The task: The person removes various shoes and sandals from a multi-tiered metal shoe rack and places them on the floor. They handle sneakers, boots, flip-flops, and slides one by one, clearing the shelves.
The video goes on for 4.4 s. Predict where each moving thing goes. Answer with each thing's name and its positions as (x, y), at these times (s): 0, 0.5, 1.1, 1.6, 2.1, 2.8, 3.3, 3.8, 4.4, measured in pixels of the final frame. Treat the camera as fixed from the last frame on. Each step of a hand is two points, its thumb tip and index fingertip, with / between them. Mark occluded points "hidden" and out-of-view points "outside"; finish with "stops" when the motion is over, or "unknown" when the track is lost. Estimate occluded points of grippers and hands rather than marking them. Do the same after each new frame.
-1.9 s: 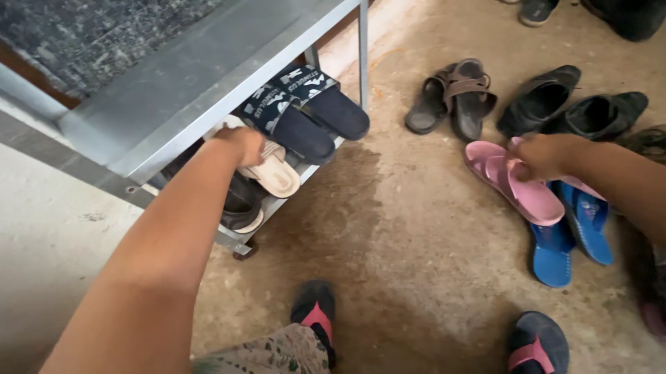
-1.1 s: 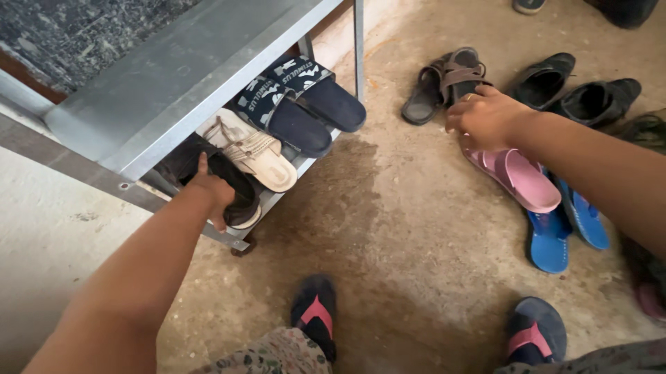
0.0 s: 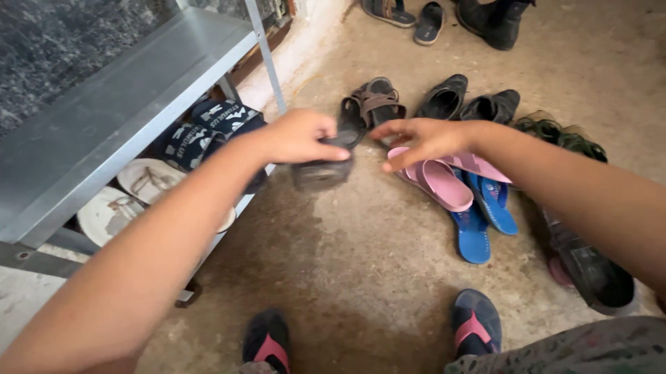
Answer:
dark loafer shoe: (321, 161) (506, 170) (558, 200) (493, 216) stops
cream strappy sandal: (166, 187) (166, 187) (166, 187) (180, 194) (168, 189) (183, 193) (201, 203) (352, 174) (421, 150)
left hand: (343, 158)/(325, 147) (410, 139)/(410, 112) (292, 162)/(291, 142) (209, 191)/(203, 175) (166, 210)/(162, 187) (177, 210)/(167, 191) (215, 205)/(202, 197) (357, 198)/(356, 169) (397, 173)/(395, 145)
right hand: (389, 169)/(374, 140) (485, 169)/(491, 160) (607, 226)/(598, 218) (448, 173)/(440, 157) (348, 171)/(335, 155) (337, 180)/(322, 167) (377, 189)/(361, 173) (375, 209)/(360, 166) (438, 195)/(413, 149)

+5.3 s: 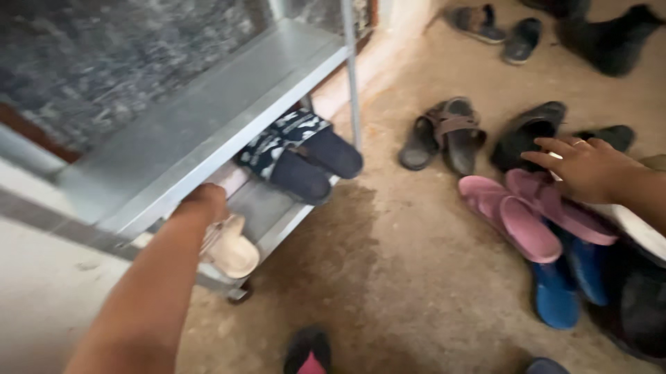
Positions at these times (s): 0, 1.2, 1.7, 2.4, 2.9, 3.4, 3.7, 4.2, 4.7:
cream strappy sandal: (221, 241) (217, 232) (215, 230) (289, 223) (432, 220) (647, 172) (639, 200) (622, 188) (622, 188)
left hand: (229, 217)/(219, 201) (246, 258)/(218, 220) (241, 241)/(216, 222) (303, 223)/(278, 196) (432, 201)/(423, 196) (395, 163)/(390, 136) (331, 195)/(327, 167) (321, 176)/(319, 153) (321, 168)/(317, 144)
right hand: (558, 187)/(525, 153) (438, 209)/(405, 184) (441, 214)/(407, 198) (420, 229)/(389, 195) (459, 257)/(431, 195) (625, 211)/(650, 166) (622, 227)/(642, 199) (493, 178)/(489, 144) (394, 188)/(377, 156)

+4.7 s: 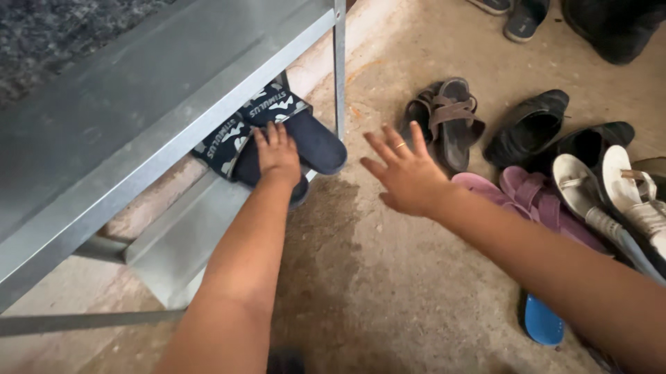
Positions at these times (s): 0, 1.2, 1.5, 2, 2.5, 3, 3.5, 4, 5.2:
navy slide with printed strap: (299, 130) (301, 134) (310, 153) (425, 223) (449, 225) (493, 119) (435, 97) stops
navy slide with printed strap: (245, 158) (245, 158) (245, 158) (245, 158) (245, 158) (245, 158) (244, 167) (224, 174) (447, 185)
left hand: (293, 161)/(288, 131) (302, 166)/(284, 119) (306, 185)/(297, 127) (398, 258)/(414, 187) (375, 280)/(402, 200) (236, 207)/(224, 146) (243, 204)/(231, 170) (238, 177)/(199, 146) (463, 199)/(429, 157)
right hand: (382, 199)/(362, 158) (395, 206)/(375, 159) (415, 219)/(392, 165) (430, 202)/(426, 144) (492, 199)/(497, 205) (547, 153)/(575, 117) (499, 179)/(495, 144) (515, 186)/(514, 151) (541, 212)/(539, 176)

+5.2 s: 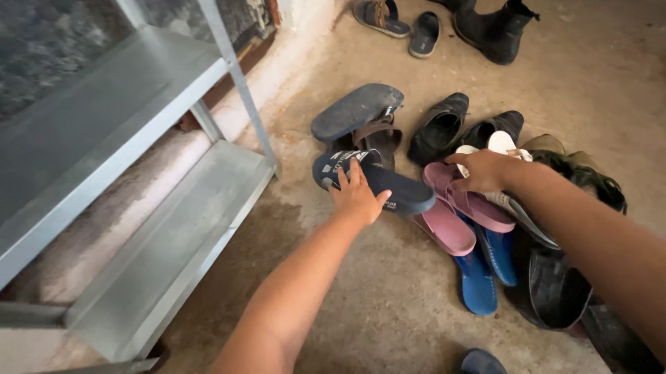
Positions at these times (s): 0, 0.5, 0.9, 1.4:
left hand: (390, 193)/(354, 163) (357, 155)/(346, 143) (341, 142)/(339, 129) (369, 106)/(349, 106)
right hand: (453, 191)/(447, 160) (405, 217)/(388, 188) (422, 202)/(404, 179) (431, 195)/(421, 166)

